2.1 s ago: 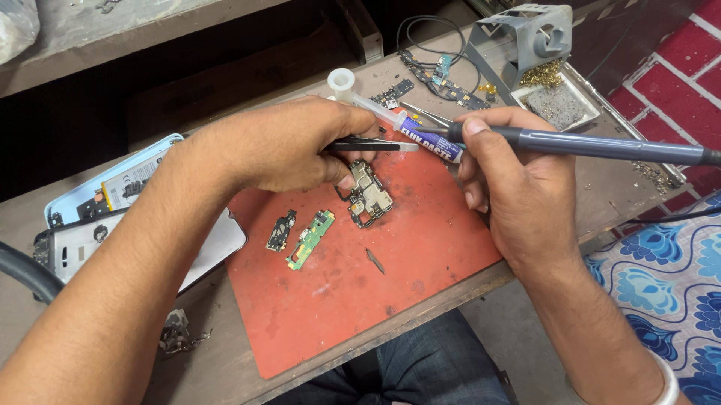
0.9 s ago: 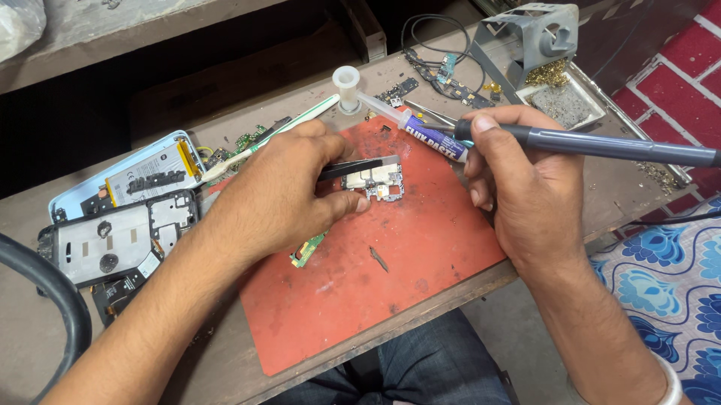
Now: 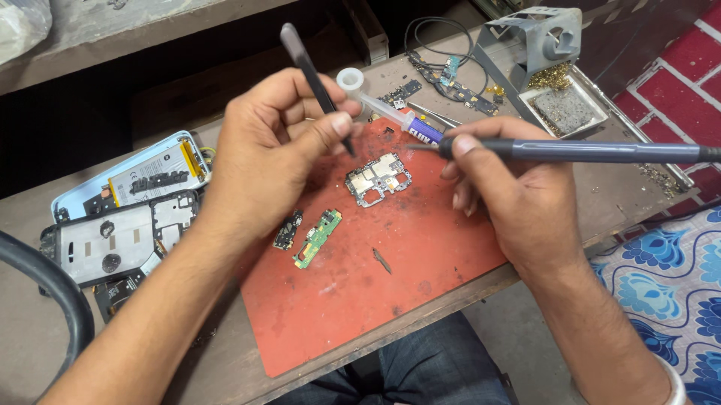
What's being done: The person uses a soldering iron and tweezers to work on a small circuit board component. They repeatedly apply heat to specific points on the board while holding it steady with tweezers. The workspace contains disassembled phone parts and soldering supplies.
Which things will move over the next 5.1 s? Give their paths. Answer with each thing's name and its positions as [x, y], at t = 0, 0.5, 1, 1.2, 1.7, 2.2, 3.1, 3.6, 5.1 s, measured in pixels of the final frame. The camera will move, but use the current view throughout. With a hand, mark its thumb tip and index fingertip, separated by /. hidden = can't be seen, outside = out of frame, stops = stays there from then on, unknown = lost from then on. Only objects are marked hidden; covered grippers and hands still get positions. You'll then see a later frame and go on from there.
blue-grey soldering iron: [569, 151] [543, 163] stops
black tweezers with silver end: [319, 91] [335, 123] [337, 125] [337, 125] [334, 125] stops
left hand: [345, 120]/[345, 100] [360, 142]/[352, 130] stops
right hand: [462, 146]/[453, 142] [428, 180]/[429, 177] stops

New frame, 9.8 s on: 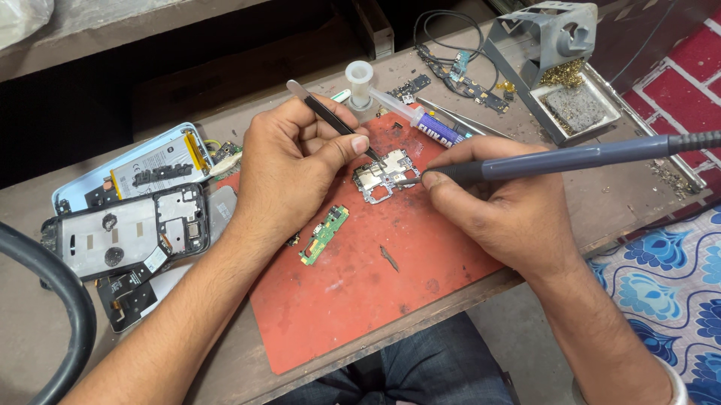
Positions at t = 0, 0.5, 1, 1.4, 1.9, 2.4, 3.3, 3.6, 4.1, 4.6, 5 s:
blue-grey soldering iron: [548, 161] [543, 162] [546, 161] [546, 162] [543, 163] [545, 166] [534, 166] stops

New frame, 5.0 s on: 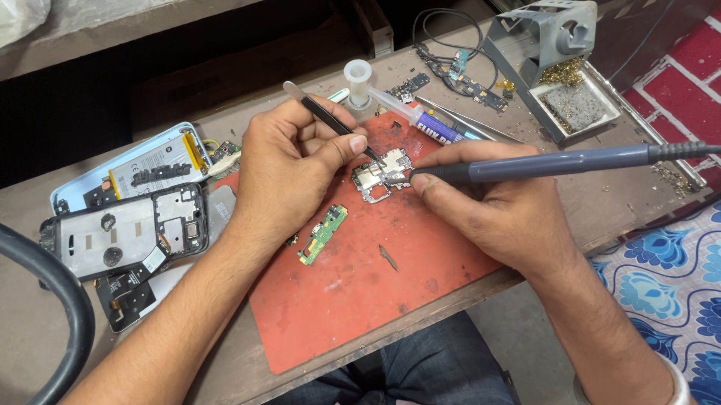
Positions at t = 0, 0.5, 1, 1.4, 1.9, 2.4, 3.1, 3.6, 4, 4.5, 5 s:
blue-grey soldering iron: [532, 165] [533, 172] [534, 170] [534, 169] [534, 168] [535, 177] [535, 175] [531, 172] [531, 171] [522, 176] [522, 179]

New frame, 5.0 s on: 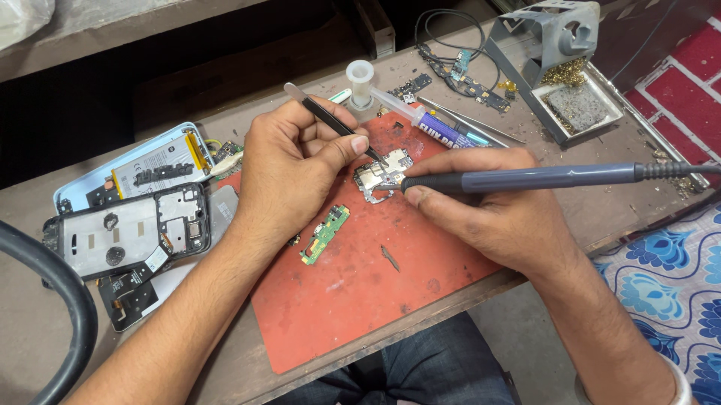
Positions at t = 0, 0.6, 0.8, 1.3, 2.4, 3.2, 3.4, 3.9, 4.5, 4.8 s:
blue-grey soldering iron: [523, 179] [519, 179] [519, 180] [523, 177] [523, 178] [524, 178] [524, 178] [594, 169] outside outside
black tweezers with silver end: [333, 123] [331, 122] [334, 122] [332, 119] [333, 121] [333, 122] [333, 122] [350, 115] outside outside
left hand: [361, 139]/[354, 129] [360, 139]/[353, 128] [361, 138]/[354, 129] [361, 137]/[354, 128] [361, 137]/[354, 128] [361, 138]/[354, 129] [362, 138]/[354, 127] [374, 136]/[370, 121] [527, 15]/[533, 2] [606, 0]/outside
right hand: [415, 197]/[411, 177] [414, 197]/[410, 177] [414, 200]/[410, 178] [414, 198]/[411, 175] [415, 198]/[412, 176] [415, 197]/[412, 177] [416, 197]/[414, 177] [478, 146]/[476, 132] [661, 101]/[664, 92] [661, 95]/[662, 89]

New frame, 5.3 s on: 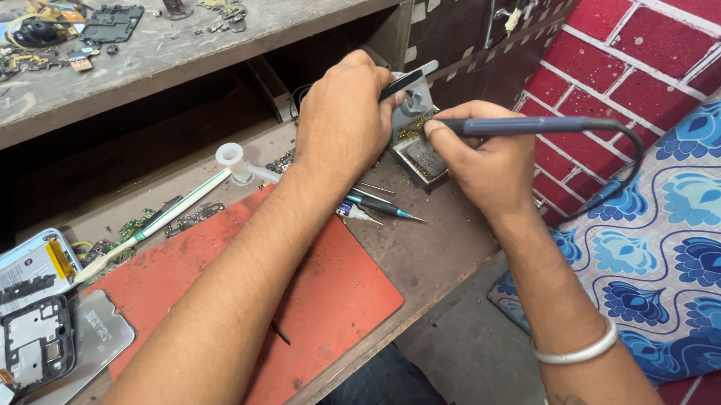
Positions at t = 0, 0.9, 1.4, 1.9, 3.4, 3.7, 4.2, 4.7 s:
blue-grey soldering iron: [509, 126] [509, 139] [490, 138] [512, 140] [503, 139] [505, 142] [495, 144] [497, 140]

